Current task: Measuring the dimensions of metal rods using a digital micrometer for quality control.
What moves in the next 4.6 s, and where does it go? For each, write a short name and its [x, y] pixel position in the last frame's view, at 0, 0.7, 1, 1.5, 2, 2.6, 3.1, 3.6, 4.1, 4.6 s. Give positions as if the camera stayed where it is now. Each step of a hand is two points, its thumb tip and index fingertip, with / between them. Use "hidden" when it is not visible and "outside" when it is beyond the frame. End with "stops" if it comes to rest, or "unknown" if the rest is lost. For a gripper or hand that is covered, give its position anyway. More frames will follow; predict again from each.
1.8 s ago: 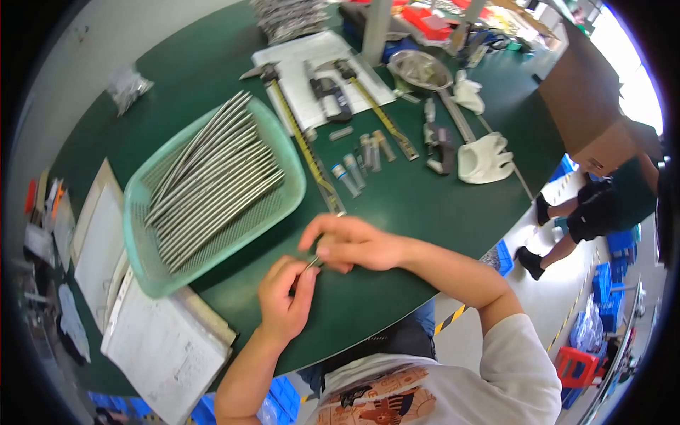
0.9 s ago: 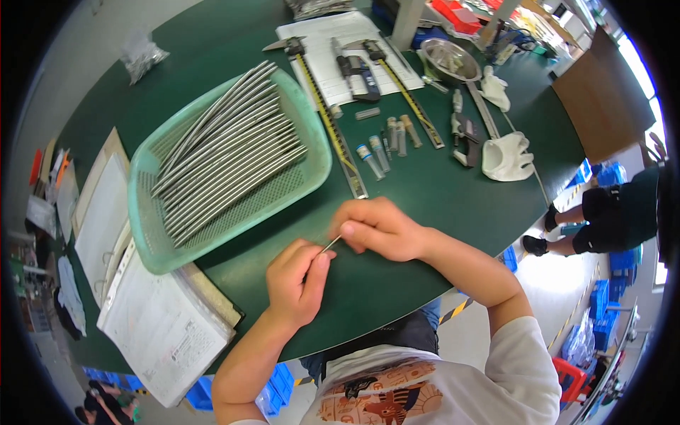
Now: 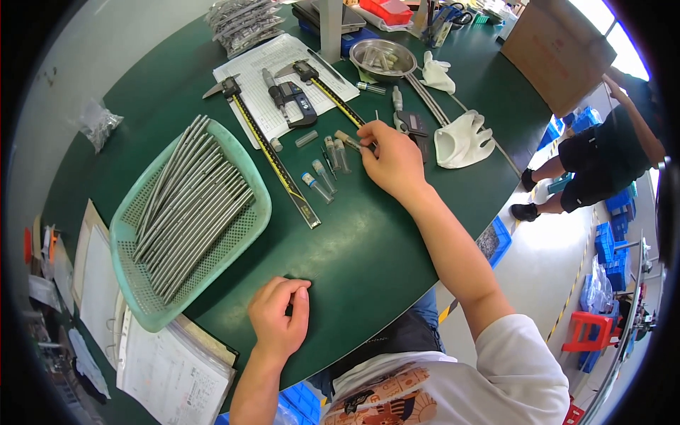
thin metal pin gauge: [376, 117] [368, 120] hidden hidden hidden hidden [321, 149] [325, 136] hidden hidden
clear plastic tube: [306, 138] [306, 138] [306, 138] [306, 138] [306, 138] [306, 138] [306, 138] [306, 138] [296, 128] [277, 111]
right hand: [367, 150]/[367, 137] [356, 155]/[360, 143] [326, 197]/[340, 184] [354, 163]/[361, 159] [357, 165]/[362, 162] [326, 186]/[329, 170] [326, 178]/[323, 166] [327, 168]/[329, 155] [307, 144]/[304, 138] [289, 125]/[282, 104]

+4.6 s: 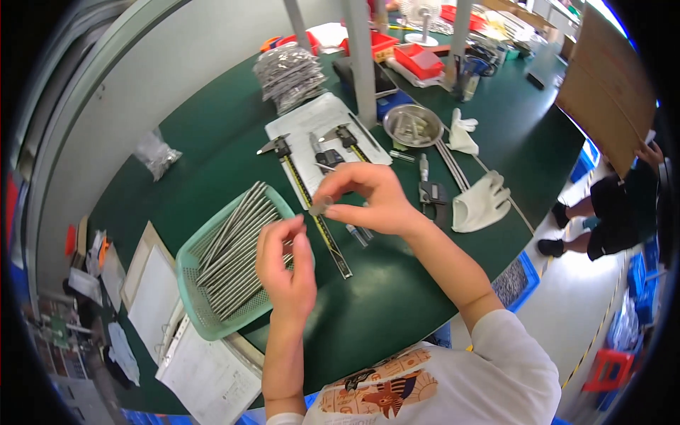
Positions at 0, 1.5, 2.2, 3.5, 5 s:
left hand: [305, 241]/[302, 227] [294, 216]/[282, 201] [297, 216]/[285, 200] [304, 221]/[294, 204] [304, 222]/[296, 205]
right hand: [330, 214]/[325, 198] [432, 141]/[441, 146] [436, 145]/[444, 144] [421, 124]/[416, 115] [414, 139]/[423, 136]

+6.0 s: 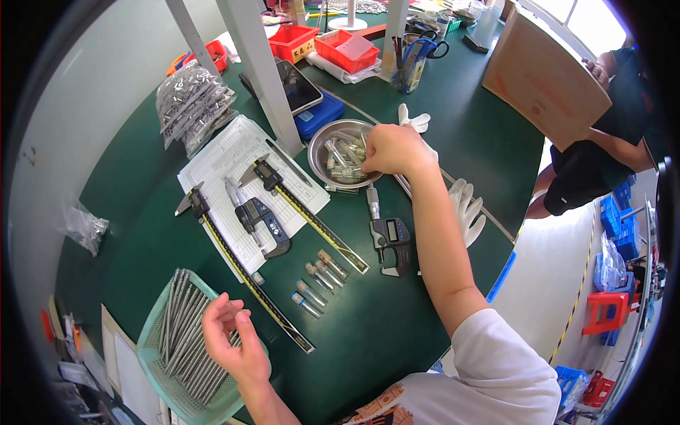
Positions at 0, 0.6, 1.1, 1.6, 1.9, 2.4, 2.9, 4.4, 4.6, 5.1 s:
thin metal pin gauge: hidden hidden hidden hidden [319, 120] [340, 108] [321, 141] hidden hidden hidden
clear plastic tube: hidden hidden [222, 314] [234, 314] [236, 314] [236, 314] [234, 312] [255, 295] hidden hidden
clear vial with pale green cap: hidden hidden hidden hidden [339, 117] [364, 106] [353, 132] hidden hidden hidden
left hand: [240, 314]/[224, 296] [239, 315]/[222, 295] [232, 318]/[219, 302] [241, 312]/[229, 300] [244, 312]/[231, 299] [243, 313]/[232, 299] [242, 313]/[230, 297] [268, 298]/[247, 295] [349, 317]/[330, 319] [371, 343]/[345, 332]
right hand: [375, 170]/[379, 159] [357, 140]/[373, 140] [334, 147]/[346, 148] [326, 159]/[334, 156] [348, 111]/[337, 127] [372, 101]/[366, 118] [363, 116]/[361, 143] [385, 132]/[365, 108] [350, 285]/[346, 273] [404, 281]/[399, 265]

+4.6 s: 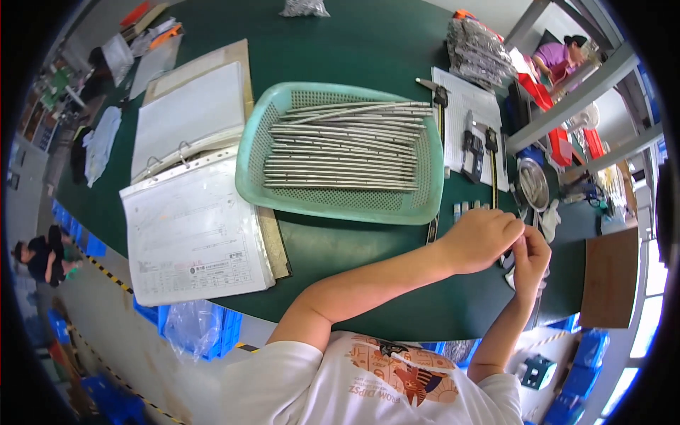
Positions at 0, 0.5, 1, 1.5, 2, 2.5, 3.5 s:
thin metal pin gauge: hidden hidden [480, 269] [471, 211] [455, 149] [471, 157] [489, 298]
small vial cap: [447, 172] [447, 172] [447, 172] [447, 172] [448, 169] [489, 163] [475, 303]
left hand: [510, 243]/[508, 232] [515, 265]/[515, 244] [452, 301]/[451, 297] [468, 323]/[469, 322] [483, 304]/[488, 310] [484, 301]/[489, 309] [471, 308]/[482, 294]
right hand: [520, 230]/[519, 224] [518, 263]/[520, 255] [469, 280]/[476, 277] [565, 193]/[568, 191] [454, 176]/[458, 161] [498, 152]/[481, 163] [476, 311]/[484, 298]

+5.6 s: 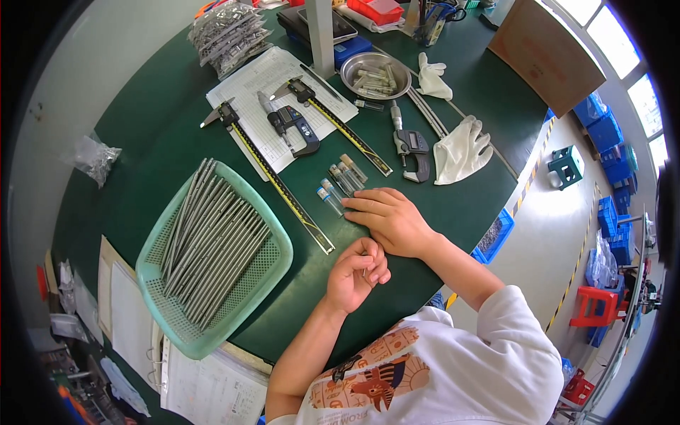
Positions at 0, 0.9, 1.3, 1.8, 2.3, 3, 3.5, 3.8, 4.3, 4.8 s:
clear vial with teal labelled cap: [369, 105] [369, 105] [356, 118] [329, 149] [272, 220] [231, 258] [238, 251] [237, 245] [243, 258] [254, 222]
left hand: [367, 258]/[371, 256] [367, 253]/[369, 253] [365, 242]/[371, 238] [360, 237]/[362, 228] [177, 242]/[177, 224] [202, 259]/[216, 230] [201, 317]/[198, 199] [227, 262]/[183, 212] [238, 269]/[218, 246] [234, 242]/[231, 225]
right hand: [368, 228]/[351, 212] [371, 203]/[357, 170] [359, 85]/[365, 81] [364, 107]/[357, 91] [275, 236]/[258, 213] [264, 252]/[243, 238] [264, 243]/[247, 233] [265, 238]/[248, 224] [272, 249]/[250, 232] [269, 231]/[257, 207]

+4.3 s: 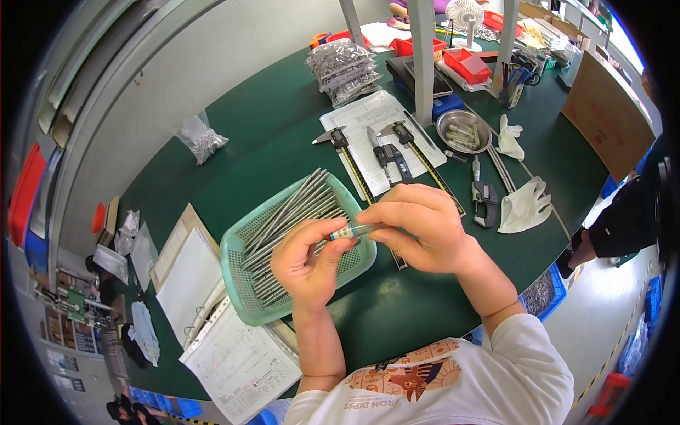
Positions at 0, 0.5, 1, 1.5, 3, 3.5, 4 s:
clear vial with teal labelled cap: [354, 232] [366, 212] [356, 238] [329, 216] hidden hidden hidden
left hand: [346, 240]/[335, 221] [348, 221]/[346, 212] [320, 224]/[337, 244] [297, 206]/[319, 205] unknown
right hand: [375, 232]/[368, 213] [374, 221]/[370, 203] [363, 253]/[377, 236] [355, 216]/[373, 217] unknown

